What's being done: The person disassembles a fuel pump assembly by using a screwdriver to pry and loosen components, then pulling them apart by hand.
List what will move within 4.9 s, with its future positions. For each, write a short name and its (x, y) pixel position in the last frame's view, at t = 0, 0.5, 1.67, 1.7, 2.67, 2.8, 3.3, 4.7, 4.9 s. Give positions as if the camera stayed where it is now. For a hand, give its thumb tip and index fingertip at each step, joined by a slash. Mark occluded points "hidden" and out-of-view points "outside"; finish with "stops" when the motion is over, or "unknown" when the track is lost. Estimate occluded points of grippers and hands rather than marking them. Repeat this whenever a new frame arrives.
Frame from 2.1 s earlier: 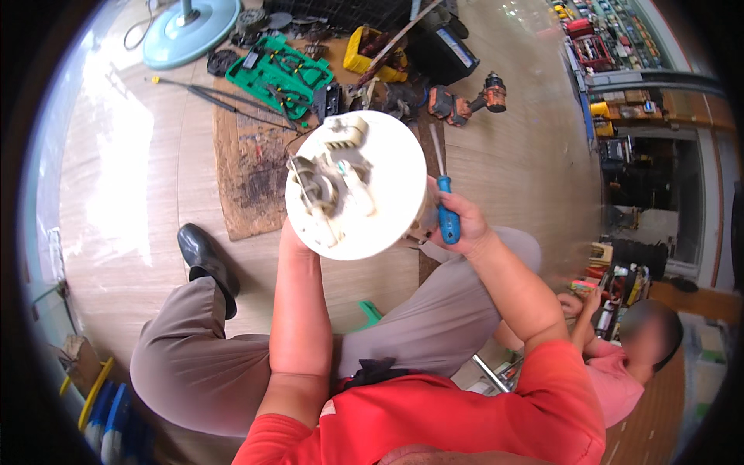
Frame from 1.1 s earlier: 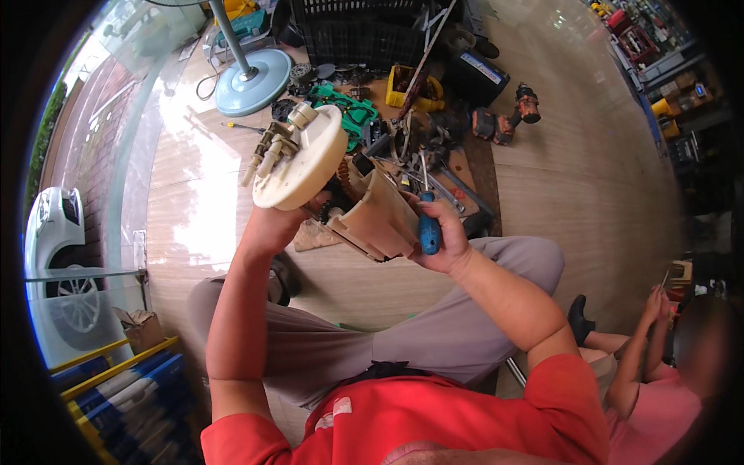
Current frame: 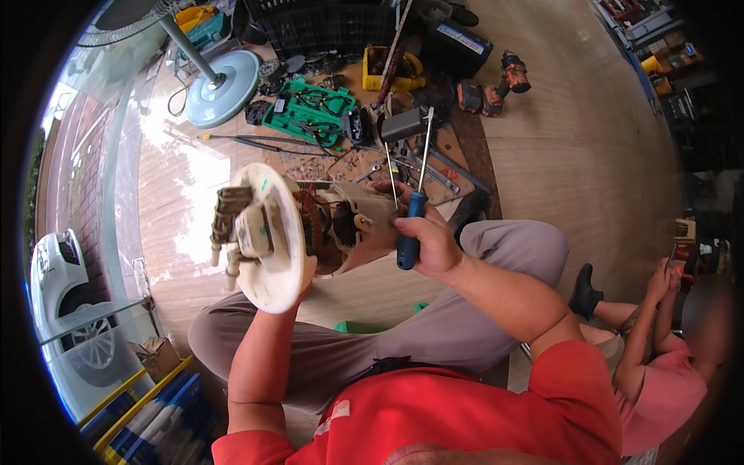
white plastic fuel pump assembly: (312, 230) (335, 251) (395, 262) (396, 262) (385, 301) (379, 316) (368, 329) (380, 334) (378, 335)
blue-handled screwdriver: (417, 195) (431, 172) (429, 166) (430, 165) (410, 221) (401, 237) (329, 284) (341, 278) (341, 283)
left hand: (309, 242)/(282, 202) (313, 228)/(315, 190) (373, 295)/(359, 271) (372, 295)/(364, 273) (376, 329)/(379, 324) (371, 343)/(375, 340) (363, 340)/(364, 328) (390, 365)/(377, 334) (389, 370)/(371, 342)
right hand: (399, 220)/(375, 185) (419, 198)/(386, 166) (416, 177)/(388, 174) (418, 175)/(390, 173) (396, 233)/(387, 229) (390, 252)/(383, 246) (343, 283)/(331, 263) (363, 291)/(353, 285) (364, 296)/(354, 290)

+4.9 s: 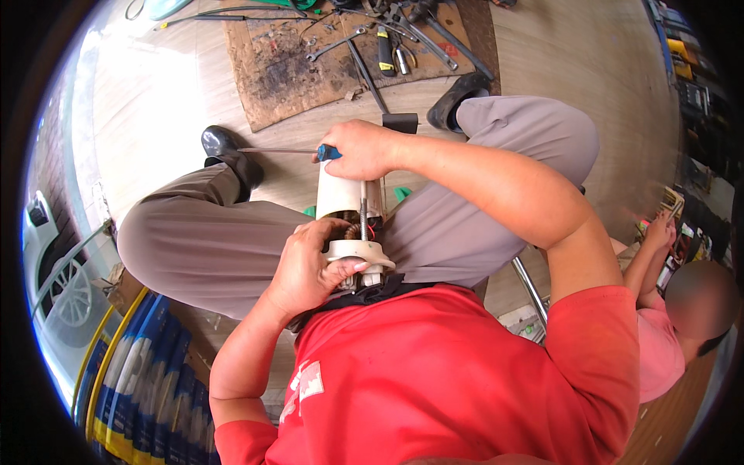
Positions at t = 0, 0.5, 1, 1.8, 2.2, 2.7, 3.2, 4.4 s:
white plastic fuel pump assembly: (352, 219) (354, 220) (351, 216) (340, 225) (330, 200) (327, 195) stops
blue-handled screwdriver: (307, 151) (311, 150) (336, 182) (310, 186) (328, 125) (333, 128) stops
left hand: (366, 267)/(343, 226) (365, 268)/(344, 234) (321, 209)/(337, 221) (313, 214)/(321, 244) (291, 211)/(323, 219) stops
right hand: (335, 166)/(322, 161) (336, 168)/(332, 163) (337, 204)/(321, 178) (326, 205)/(329, 190) (332, 161)/(337, 150) (333, 161)/(339, 154) stops

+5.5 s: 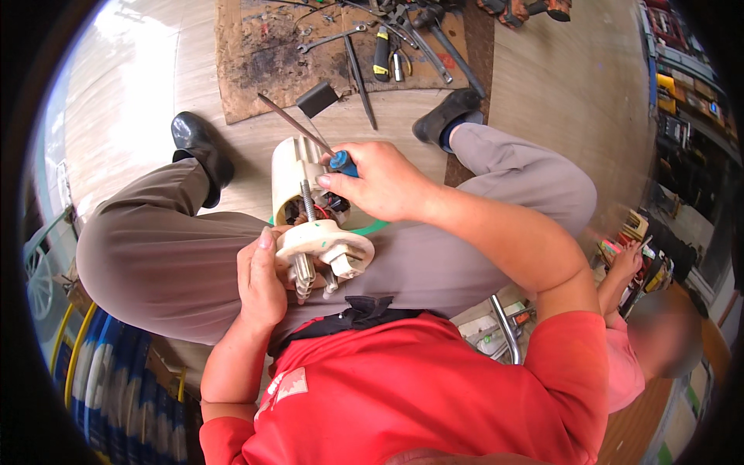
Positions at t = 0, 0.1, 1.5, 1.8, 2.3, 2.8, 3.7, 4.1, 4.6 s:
white plastic fuel pump assembly: (314, 219) (311, 218) (320, 220) (319, 222) (322, 214) (245, 187) outside outside outside
blue-handled screwdriver: (320, 143) (316, 144) (325, 141) (317, 146) (347, 87) outside outside (410, 33) (407, 46)
left hand: (256, 231)/(296, 234) (254, 231)/(293, 233) (300, 248)/(310, 257) (289, 238)/(322, 245) (284, 265)/(316, 253) (104, 249)/(162, 191) unknown
right hand: (323, 183)/(328, 167) (322, 183)/(327, 168) (328, 181)/(332, 162) (331, 183)/(333, 159) (363, 133)/(359, 88) (426, 2)/outside outside outside outside

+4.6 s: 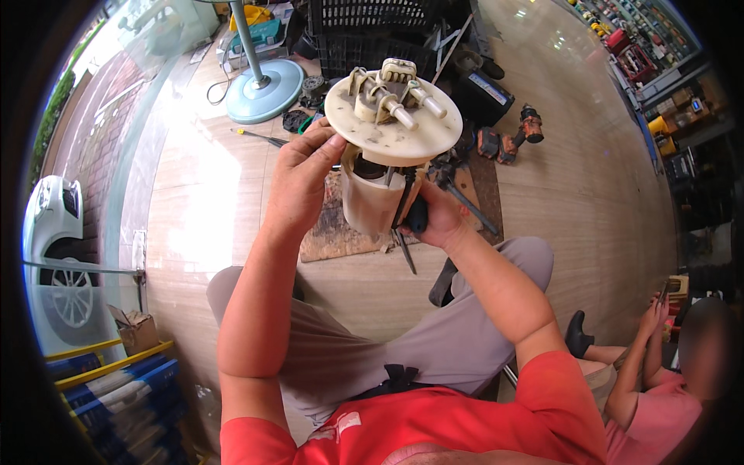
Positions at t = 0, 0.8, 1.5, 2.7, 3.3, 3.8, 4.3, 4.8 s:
white plastic fuel pump assembly: (389, 144) (374, 146) (388, 162) (351, 149) (356, 146) (350, 158) (343, 167) (382, 200)
blue-handled screwdriver: (417, 213) (416, 209) (418, 222) (419, 180) (417, 189) (414, 191) (416, 176) (423, 167)
left hand: (341, 137)/(360, 131) (346, 149)/(353, 135) (350, 169)/(358, 149) (345, 167)/(336, 144) (335, 153)/(335, 139) (340, 154)/(343, 140) (342, 155)/(339, 141) (385, 187)/(382, 172)
right hand: (417, 172)/(395, 180) (412, 174)/(390, 175) (414, 182)/(399, 194) (411, 173)/(394, 165) (410, 175)/(394, 173) (406, 179)/(390, 184) (399, 185)/(399, 189) (397, 181)/(396, 170)

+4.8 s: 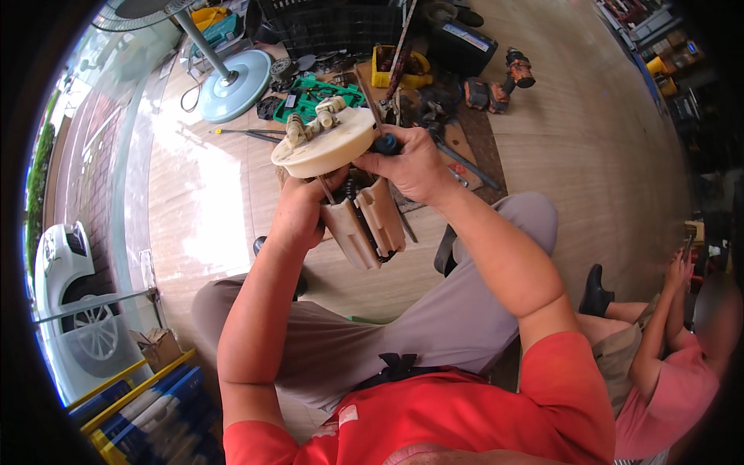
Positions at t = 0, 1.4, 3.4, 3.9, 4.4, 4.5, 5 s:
white plastic fuel pump assembly: (343, 181) (354, 170) (395, 148) (378, 160) (365, 176) (365, 176) (381, 169)
blue-handled screwdriver: (381, 135) (395, 114) (434, 77) (409, 96) (395, 107) (396, 106) (414, 99)
left hand: (343, 167)/(342, 148) (348, 170)/(355, 157) (341, 188)/(353, 166) (357, 196)/(365, 177) (361, 206)/(356, 173) (363, 206)/(356, 172) (358, 208)/(367, 187)
right hand: (353, 158)/(352, 145) (369, 164)/(358, 142) (412, 134)/(402, 113) (387, 150)/(383, 123) (375, 175)/(380, 145) (376, 177)/(382, 145) (386, 174)/(395, 135)

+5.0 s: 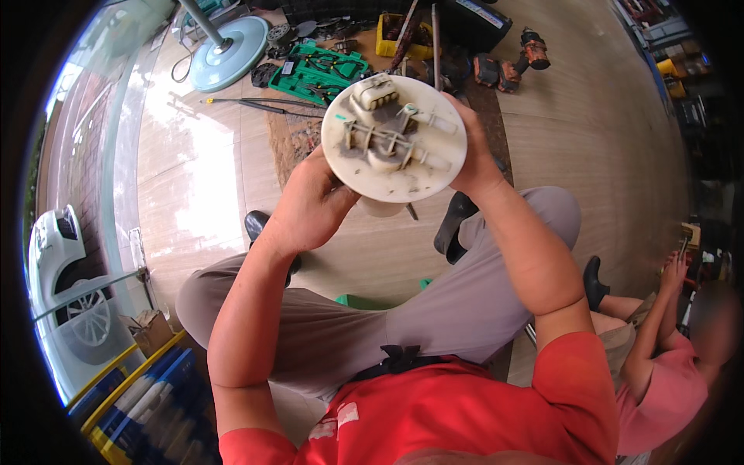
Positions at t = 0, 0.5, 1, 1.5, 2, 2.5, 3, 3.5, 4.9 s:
white plastic fuel pump assembly: (393, 144) (421, 135) (417, 127) (422, 153) (421, 147) (418, 156) (423, 160) (420, 140) (422, 138)
blue-handled screwdriver: (437, 67) (483, 54) (485, 54) (506, 75) (527, 67) (526, 76) (536, 94) (518, 48) (488, 55)
left hand: (364, 186)/(376, 163) (333, 179)/(354, 150) (329, 165)/(318, 132) (324, 157)/(307, 137) (316, 141)/(342, 128) (315, 137)/(345, 118) (317, 136)/(340, 113) (323, 127)/(350, 124) (328, 140)/(366, 137)
right hand: (399, 150)/(412, 106) (452, 103)/(430, 84) (429, 105)/(423, 85) (445, 118)/(431, 109) (451, 117)/(426, 109) (459, 105)/(422, 97) (433, 135)/(442, 112) (454, 108)/(445, 88) (456, 112)/(433, 98)

